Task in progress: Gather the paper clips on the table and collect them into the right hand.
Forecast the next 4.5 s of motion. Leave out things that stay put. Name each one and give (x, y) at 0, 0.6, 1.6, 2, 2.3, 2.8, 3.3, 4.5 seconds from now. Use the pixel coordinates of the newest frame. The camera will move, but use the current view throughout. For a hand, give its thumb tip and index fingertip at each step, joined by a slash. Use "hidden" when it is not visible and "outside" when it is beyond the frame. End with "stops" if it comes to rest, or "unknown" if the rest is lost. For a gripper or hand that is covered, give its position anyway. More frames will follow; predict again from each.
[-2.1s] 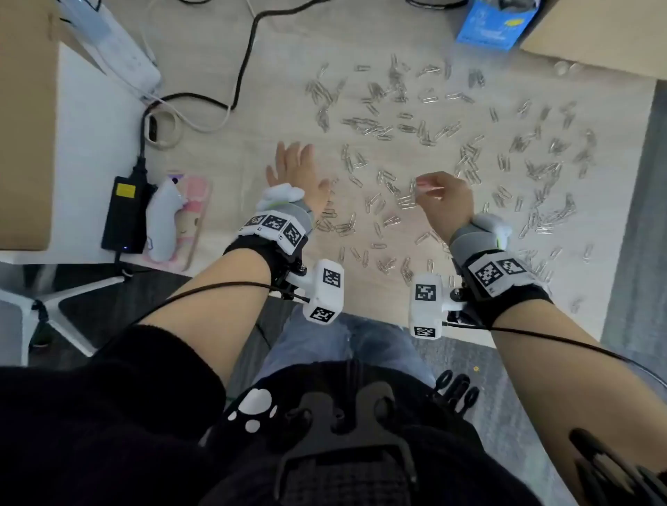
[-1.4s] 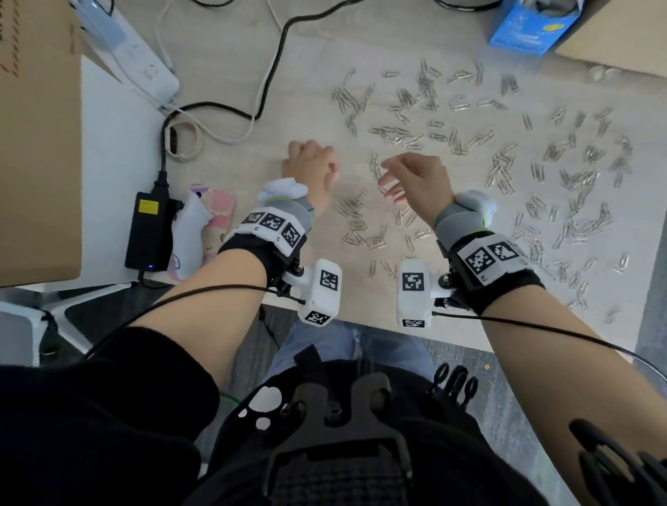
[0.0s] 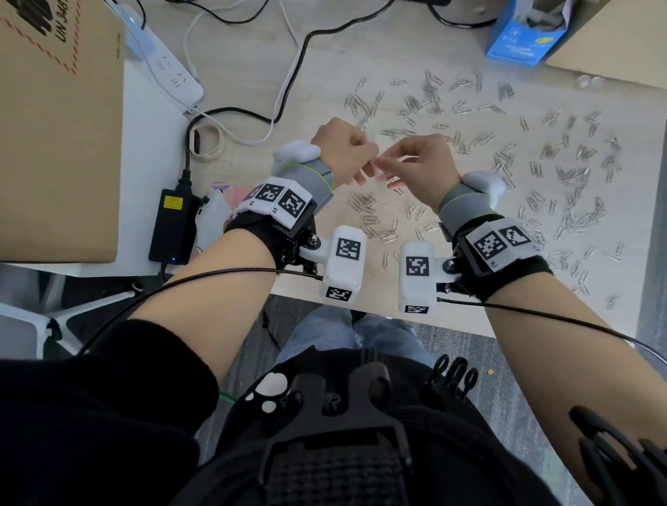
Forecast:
transparent plastic bag: (373, 177) (370, 186) (328, 189) (330, 180) (314, 182) stops
bunch of silver paper clips: (396, 127) (396, 127) (396, 127) (396, 127) (396, 127) (407, 140) (421, 176) (432, 200)
left hand: (368, 153)/(372, 165) (364, 170)/(363, 184) (318, 164)/(322, 171) (326, 155)/(325, 161) (357, 112)/(353, 106) (408, 142)/(392, 95) (429, 216)/(422, 153) (446, 256)/(429, 176)
right hand: (377, 159)/(379, 164) (397, 164)/(398, 170) (364, 151)/(369, 153) (386, 161)/(383, 160) (408, 145)/(405, 146) (453, 163)/(444, 156) (459, 191)/(453, 179) (476, 238)/(473, 225)

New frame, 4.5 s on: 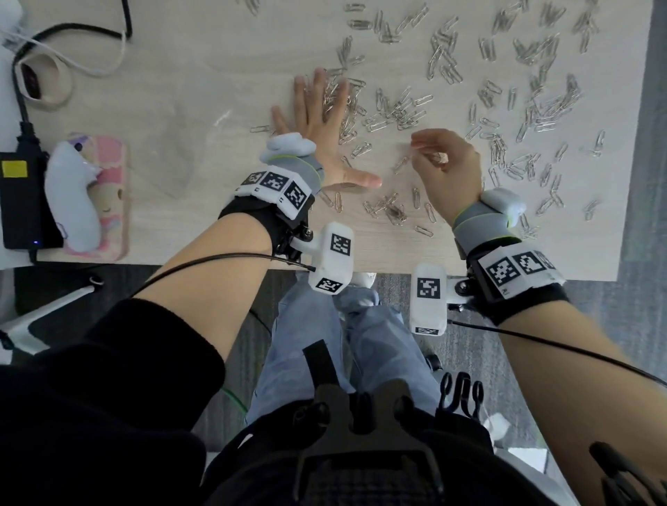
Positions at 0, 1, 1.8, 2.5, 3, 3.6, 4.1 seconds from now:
bunch of silver paper clips: (354, 113) (358, 120) (383, 76) (412, 61) (437, 81) (438, 118) (431, 137)
left hand: (381, 185)/(346, 80) (367, 126)/(368, 120) (362, 53)/(389, 49) (379, 16)/outside (390, 146)/(387, 51) (375, 147)/(374, 132) (398, 113)/(397, 107)
right hand: (417, 155)/(412, 139) (403, 127)/(399, 120) (380, 62)/(365, 60) (408, 47)/(398, 41) (432, 65)/(421, 65) (432, 103)/(421, 103) (428, 116)/(416, 120)

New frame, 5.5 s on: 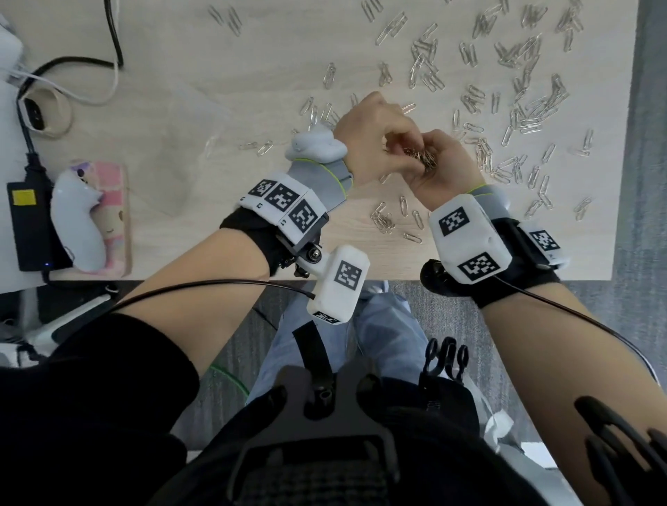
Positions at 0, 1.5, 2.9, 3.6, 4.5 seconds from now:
bunch of silver paper clips: (422, 160) (424, 162) (429, 151) (444, 153) (387, 142)
left hand: (426, 163)/(420, 146) (365, 164)/(363, 137) (410, 115)/(429, 107) (397, 161)/(394, 140) (386, 117)/(384, 115)
right hand: (412, 140)/(403, 134) (419, 141)/(410, 140) (425, 136)/(414, 128) (447, 124)/(431, 128) (380, 116)/(367, 113)

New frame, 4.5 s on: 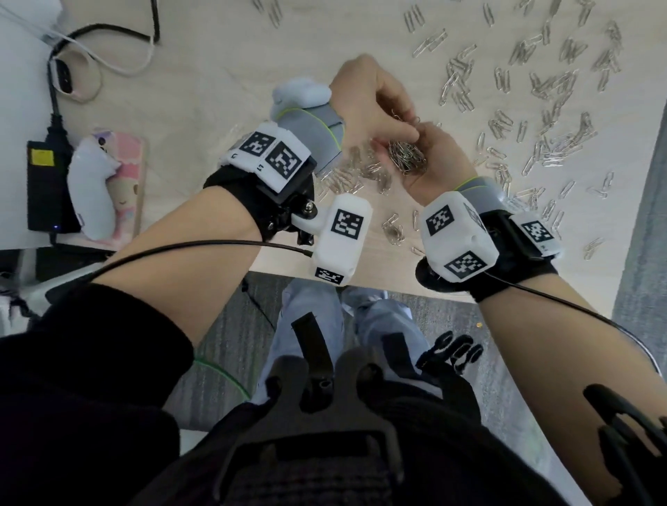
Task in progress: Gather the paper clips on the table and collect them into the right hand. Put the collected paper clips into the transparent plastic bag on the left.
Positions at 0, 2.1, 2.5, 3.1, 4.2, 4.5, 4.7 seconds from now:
transparent plastic bag: (203, 127) hidden (259, 110) (273, 85) (271, 98) (285, 101) (300, 108)
bunch of silver paper clips: (406, 155) (333, 96) (319, 81) (303, 80) hidden hidden hidden
right hand: (404, 129)/(392, 124) (313, 65)/(298, 64) (297, 48)/(281, 44) (285, 42)/(271, 49) (322, 62)/(301, 58) (357, 98)/(343, 91) (397, 117)/(390, 106)

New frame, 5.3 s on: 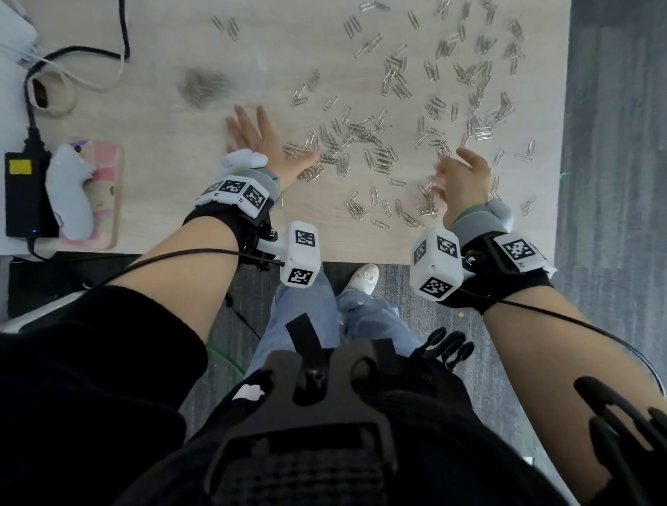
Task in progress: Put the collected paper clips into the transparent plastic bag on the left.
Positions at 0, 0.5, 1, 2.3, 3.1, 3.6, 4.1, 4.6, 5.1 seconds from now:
bunch of silver paper clips: (342, 146) (363, 143) (380, 154) (393, 136) (436, 166) (442, 180) (440, 180) (416, 165) (418, 161)
left hand: (317, 155)/(260, 108) (378, 204)/(333, 121) (381, 233)/(372, 136) (405, 155)/(398, 145) (414, 125)/(434, 122) (392, 197)/(409, 139) (391, 157)/(389, 147) (426, 143)/(425, 132) (421, 137)/(431, 134)
right hand: (443, 169)/(453, 152) (406, 189)/(461, 154) (422, 191)/(462, 155) (441, 144)/(429, 134) (433, 144)/(425, 145) (436, 166)/(428, 156) (435, 162)/(426, 159) (423, 139)/(405, 139) (415, 138)/(405, 137)

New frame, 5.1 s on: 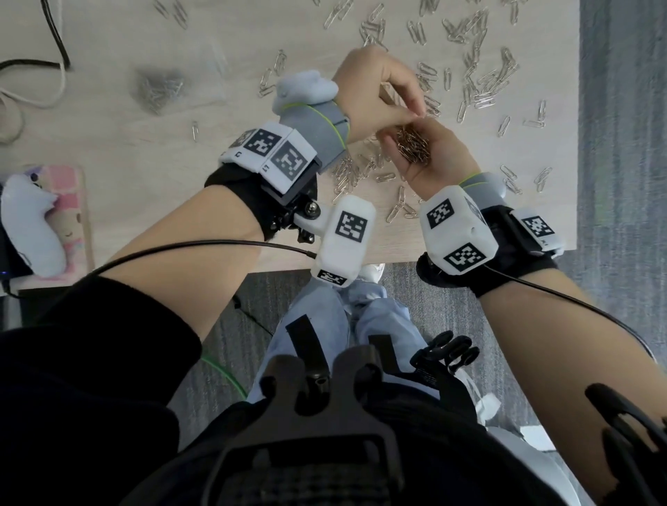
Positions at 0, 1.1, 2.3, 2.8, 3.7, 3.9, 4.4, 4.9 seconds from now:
bunch of silver paper clips: (412, 145) (440, 153) (452, 134) (467, 127) (483, 166) (481, 169) (467, 163) (401, 118)
left hand: (411, 118)/(423, 114) (409, 174)/(410, 71) (442, 105)/(427, 99) (483, 81)/(491, 87) (444, 174)/(439, 148) (437, 155)/(437, 145) (435, 134)/(433, 128) (418, 111)/(421, 101)
right hand: (405, 119)/(393, 118) (434, 131)/(426, 132) (448, 110)/(438, 111) (464, 99)/(459, 92) (481, 141)/(475, 146) (478, 146)/(473, 149) (463, 141)/(456, 141) (395, 96)/(380, 83)

